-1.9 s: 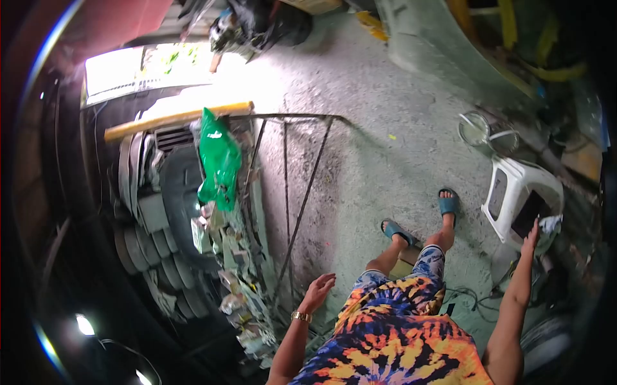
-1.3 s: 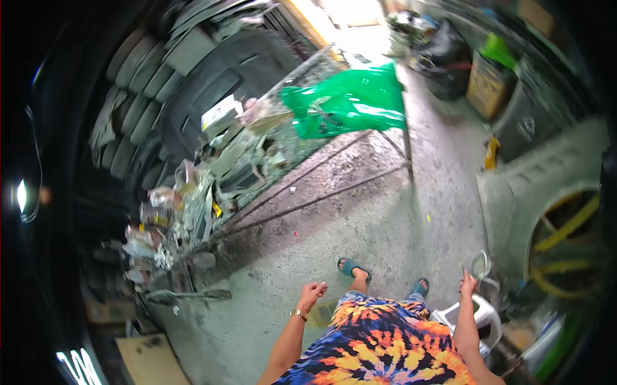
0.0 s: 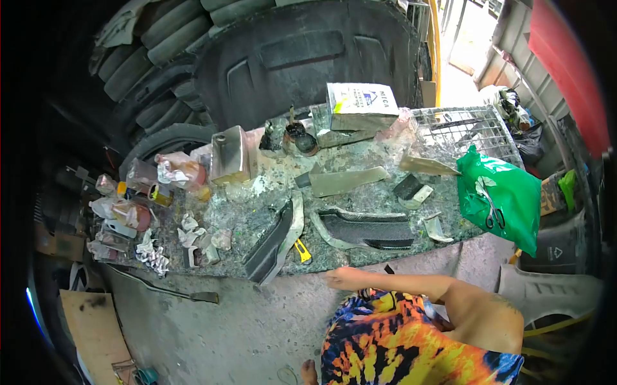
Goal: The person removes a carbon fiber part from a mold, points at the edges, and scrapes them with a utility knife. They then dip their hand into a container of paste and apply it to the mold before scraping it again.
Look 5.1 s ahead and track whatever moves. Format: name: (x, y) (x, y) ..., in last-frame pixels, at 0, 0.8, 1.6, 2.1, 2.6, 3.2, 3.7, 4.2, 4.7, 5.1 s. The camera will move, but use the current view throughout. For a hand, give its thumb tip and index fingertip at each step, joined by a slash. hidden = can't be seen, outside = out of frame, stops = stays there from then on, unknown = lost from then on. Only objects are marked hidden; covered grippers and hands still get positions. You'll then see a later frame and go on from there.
left hand: (314, 357)/(310, 357) (231, 307)/(236, 307) (239, 313)/(243, 315) (241, 288)/(247, 292) (239, 309)/(243, 311) (241, 309)/(245, 311) (242, 303)/(249, 307) (231, 256)/(256, 244) (259, 288)/(264, 280) (269, 286)/(266, 284)
right hand: (329, 284)/(322, 278) (299, 264)/(295, 241) (299, 258)/(298, 245) (284, 264)/(293, 243) (265, 276)/(274, 261) (264, 289)/(268, 275) (250, 288)/(258, 286) (238, 294)/(220, 274) (358, 221)/(354, 214) (340, 250)/(335, 247)

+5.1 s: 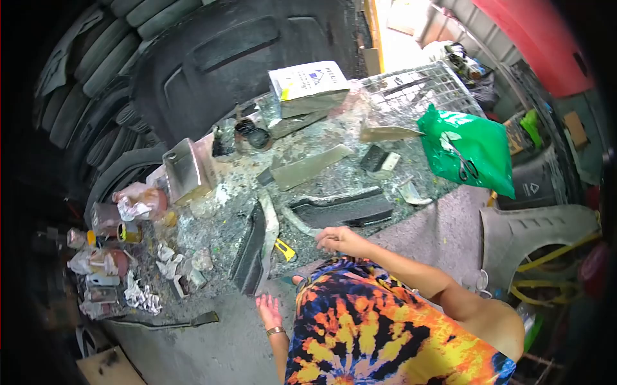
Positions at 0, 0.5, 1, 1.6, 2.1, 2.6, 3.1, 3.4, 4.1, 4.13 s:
carbon fiber part in pale-rimmed mold: (255, 245) (255, 245) (255, 245) (255, 245) (242, 249) (247, 243) (246, 249) (248, 256) (235, 268) (234, 268)
flat gray-green mold flange piece: (308, 167) (308, 167) (298, 168) (240, 274) (253, 277) (262, 256) (260, 264) (267, 290) (254, 304) (254, 304)
left hand: (263, 293)/(259, 292) (255, 293)/(257, 291) (247, 294)/(254, 288) (250, 295)/(252, 289) (236, 304)/(242, 288) (243, 294)/(250, 282) (237, 297)/(241, 286) (237, 302)/(244, 289) (209, 324)/(212, 303) (207, 327)/(210, 304)
right hand: (324, 240)/(317, 238) (309, 183)/(307, 179) (303, 162)/(300, 156) (234, 266)/(229, 261) (240, 277)/(235, 274) (269, 224)/(268, 214) (264, 222)/(262, 221) (261, 243)/(256, 233) (259, 255)/(253, 240) (259, 255)/(253, 239)

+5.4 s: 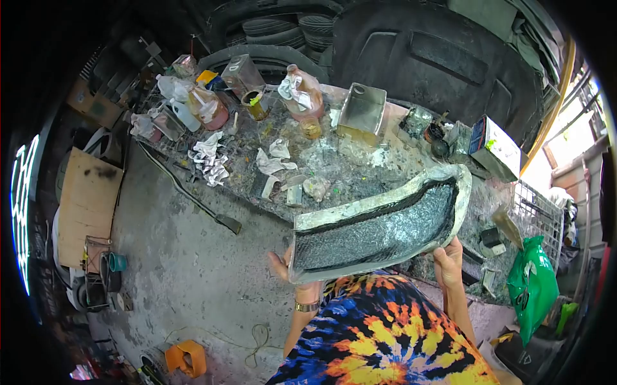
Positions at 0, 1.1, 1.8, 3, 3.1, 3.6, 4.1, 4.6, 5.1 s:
carbon fiber part in pale-rimmed mold: (380, 232) (343, 220) (336, 221) (323, 210) (321, 207) (323, 206) (322, 199) (324, 198) (335, 200)
flat gray-green mold flange piece: (362, 269) (335, 255) (330, 259) (315, 248) (314, 247) (315, 250) (312, 246) (308, 248) (320, 243)
left hand: (266, 251)/(303, 229) (280, 213)/(299, 219) (274, 222)/(289, 221) (257, 215)/(279, 210) (257, 213)/(280, 208) (259, 218)/(274, 212) (251, 216)/(268, 210) (248, 217)/(271, 209) (262, 222)/(284, 210)
right hand: (436, 246)/(435, 227) (407, 251)/(411, 234) (398, 242)/(404, 219) (409, 222)/(396, 204) (407, 224)/(394, 204) (391, 228)/(395, 206) (416, 228)/(396, 209) (411, 220)/(392, 207) (417, 212)/(401, 200)

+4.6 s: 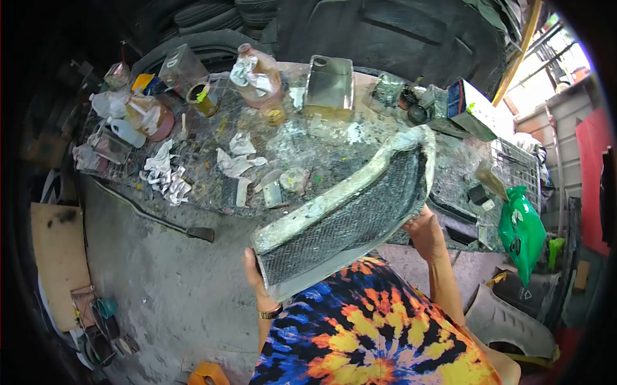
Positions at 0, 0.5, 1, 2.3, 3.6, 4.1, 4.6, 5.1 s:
carbon fiber part in pale-rimmed mold: (349, 217) (355, 213) (377, 210) (386, 203) (373, 206) (378, 204) (365, 199) (360, 209)
flat gray-green mold flange piece: (328, 268) (338, 257) (357, 268) (344, 269) (364, 253) (367, 248) (367, 239) (350, 256)
left hand: (241, 249)/(263, 229) (262, 252)/(279, 225) (283, 273)/(277, 229) (264, 261)/(269, 207) (270, 252)/(282, 241) (281, 246)/(290, 225) (261, 234)/(283, 214) (270, 238)/(284, 227)
right hand: (436, 213)/(403, 196) (432, 197)/(410, 186) (466, 209)/(451, 189) (470, 205)/(454, 186) (456, 204)/(436, 190) (451, 205)/(431, 188) (414, 218)/(413, 191) (438, 195)/(414, 179)

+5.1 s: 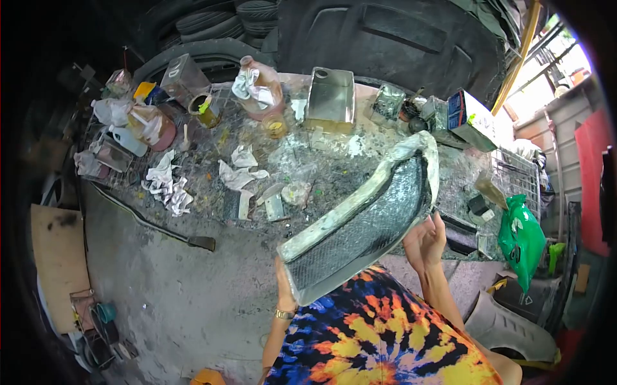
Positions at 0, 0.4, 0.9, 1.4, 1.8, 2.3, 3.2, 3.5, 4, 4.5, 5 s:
carbon fiber part in pale-rimmed mold: (362, 223) (362, 223) (355, 227) (356, 231) (354, 236) (356, 243) (362, 234) (361, 223) (356, 221) (354, 229) (382, 238)
flat gray-green mold flange piece: (352, 269) (350, 270) (350, 270) (345, 277) (341, 282) (341, 288) (348, 285) (359, 263) (348, 252) (349, 255) (359, 296)
left hand: (274, 252)/(286, 240) (283, 248)/(290, 238) (285, 255)/(294, 246) (278, 257)/(290, 247) (272, 257)/(286, 246) (268, 260)/(283, 260) (272, 253)/(289, 248) (280, 241)/(301, 238) (281, 255)/(295, 245) (284, 243)/(311, 237) (295, 299)/(302, 254)
right hand: (438, 210)/(415, 194) (427, 215)/(408, 201) (413, 214)/(407, 202) (413, 224)/(406, 208) (410, 230)/(403, 212) (410, 238)/(402, 219) (420, 236)/(411, 221) (422, 227)/(410, 219) (423, 214)/(407, 213) (418, 212)/(406, 212) (451, 233)/(436, 211)

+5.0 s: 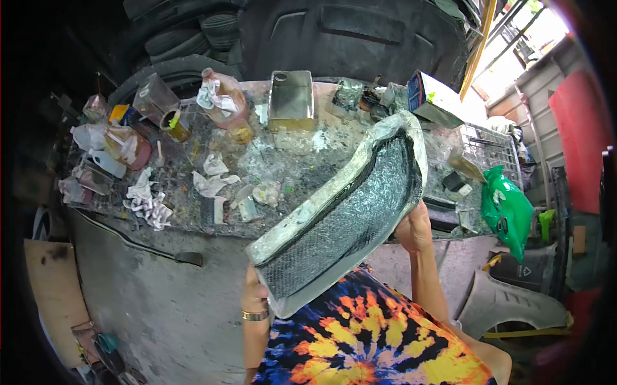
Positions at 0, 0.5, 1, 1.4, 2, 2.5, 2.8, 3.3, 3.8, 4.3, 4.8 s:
carbon fiber part in pale-rimmed mold: (342, 218) (337, 220) (328, 215) (342, 208) (341, 211) (346, 195) (354, 192) (351, 192) (340, 189) (325, 159) (276, 135)
flat gray-green mold flange piece: (328, 278) (326, 280) (319, 274) (332, 271) (331, 267) (337, 257) (328, 251) (331, 252) (331, 252) (343, 228) (343, 231)
left hand: (262, 286)/(268, 244) (269, 302)/(264, 244) (257, 300)/(252, 244) (274, 306)/(260, 266) (278, 306)/(263, 265) (286, 292)/(269, 263) (282, 272)/(259, 256) (273, 270)/(256, 246) (266, 228)/(282, 212) (284, 204)/(293, 187) (239, 188)/(247, 165)
right hand: (415, 204)/(398, 186) (404, 205)/(389, 192) (397, 203)/(383, 191) (398, 197)/(381, 182) (402, 202)/(381, 185) (375, 202)/(380, 168) (374, 210)/(377, 177) (373, 208)/(380, 178) (367, 195)/(370, 168) (379, 197)/(378, 167) (390, 202)/(384, 172)

